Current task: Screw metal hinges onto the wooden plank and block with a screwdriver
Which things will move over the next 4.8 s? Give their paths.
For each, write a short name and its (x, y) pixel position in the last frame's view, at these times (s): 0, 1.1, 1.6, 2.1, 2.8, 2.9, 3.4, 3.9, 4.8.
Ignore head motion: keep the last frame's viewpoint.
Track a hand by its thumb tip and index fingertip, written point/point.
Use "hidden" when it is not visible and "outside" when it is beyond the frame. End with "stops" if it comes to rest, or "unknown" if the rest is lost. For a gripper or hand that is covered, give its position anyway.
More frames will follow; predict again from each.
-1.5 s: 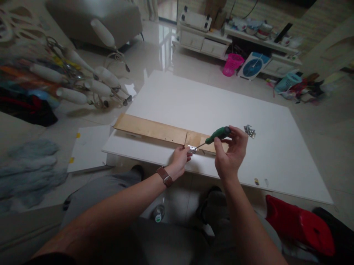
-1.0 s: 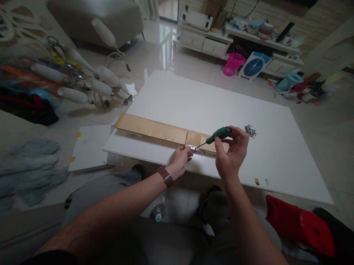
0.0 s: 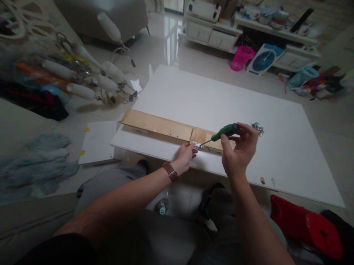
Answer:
green-handled screwdriver: (222, 133) (222, 133) (222, 131) (220, 129) (214, 132) (214, 131) (211, 129) (214, 132) (215, 129)
left hand: (195, 144)/(194, 145) (194, 142)/(191, 145) (202, 148)/(208, 142) (205, 143)/(208, 145) (205, 143)/(205, 145) (204, 143)/(206, 144) stops
right hand: (222, 137)/(237, 124) (221, 137)/(238, 124) (221, 136)/(235, 123) (219, 136)/(231, 121) (208, 139)/(212, 133) (209, 140)/(211, 132) (208, 140)/(211, 129) (206, 139)/(211, 134) (209, 140)/(211, 130)

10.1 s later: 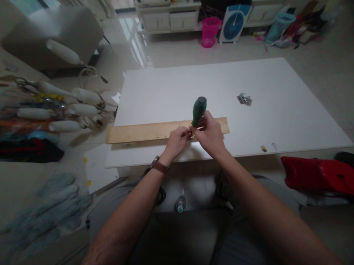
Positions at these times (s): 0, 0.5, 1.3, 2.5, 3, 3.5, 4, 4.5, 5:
green-handled screwdriver: (197, 115) (196, 113) (194, 112) (193, 114) (193, 114) (192, 114) (196, 111) (197, 112) (210, 104)
right hand: (192, 128)/(193, 119) (192, 128)/(193, 118) (200, 124)/(199, 117) (203, 126)/(201, 118) (204, 126)/(202, 118) (203, 127)/(202, 118) (207, 125)/(205, 116) (209, 125)/(207, 116) (215, 121)/(217, 110)

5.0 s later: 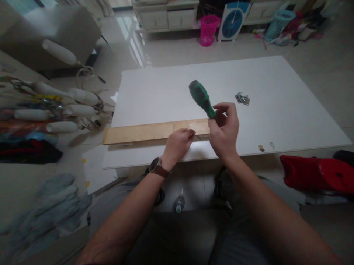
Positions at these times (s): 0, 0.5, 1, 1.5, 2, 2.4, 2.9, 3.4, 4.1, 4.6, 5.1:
green-handled screwdriver: (206, 105) (218, 103) (223, 102) (217, 106) (217, 100) (213, 108) (197, 113) (190, 121) (187, 120) stops
left hand: (192, 137)/(194, 137) (201, 152)/(202, 145) (203, 151)/(203, 144) (186, 146)/(178, 144) (176, 136)/(176, 138) (179, 137)/(180, 139) (180, 136)/(179, 139) (178, 140)/(177, 141) (178, 137)/(177, 139) stops
right hand: (211, 121)/(212, 110) (222, 120)/(224, 110) (223, 119)/(228, 108) (212, 113)/(215, 115) (208, 104)/(210, 107) (200, 112)/(207, 108) (188, 119)/(192, 115) (182, 127)/(183, 123) (179, 126)/(184, 124) (180, 126)/(184, 119) (180, 124)/(189, 113)

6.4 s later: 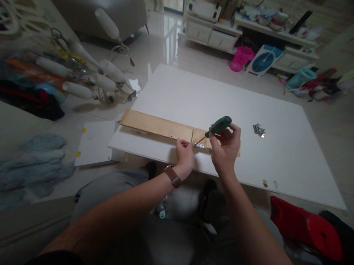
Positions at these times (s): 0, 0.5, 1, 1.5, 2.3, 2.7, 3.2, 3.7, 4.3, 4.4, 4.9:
left hand: (192, 143)/(188, 142) (203, 143)/(209, 139) (202, 139)/(206, 140) (199, 139)/(205, 142) (199, 140)/(204, 143) (199, 141)/(204, 144) (197, 143)/(202, 141) (192, 141)/(198, 142) (199, 140)/(205, 143) stops
right hand: (211, 133)/(223, 124) (209, 135)/(220, 123) (202, 136)/(213, 128) (202, 135)/(212, 131) (201, 135)/(211, 130) (203, 136)/(211, 130) (203, 136)/(213, 129) (204, 136)/(212, 131) (202, 135)/(210, 129) stops

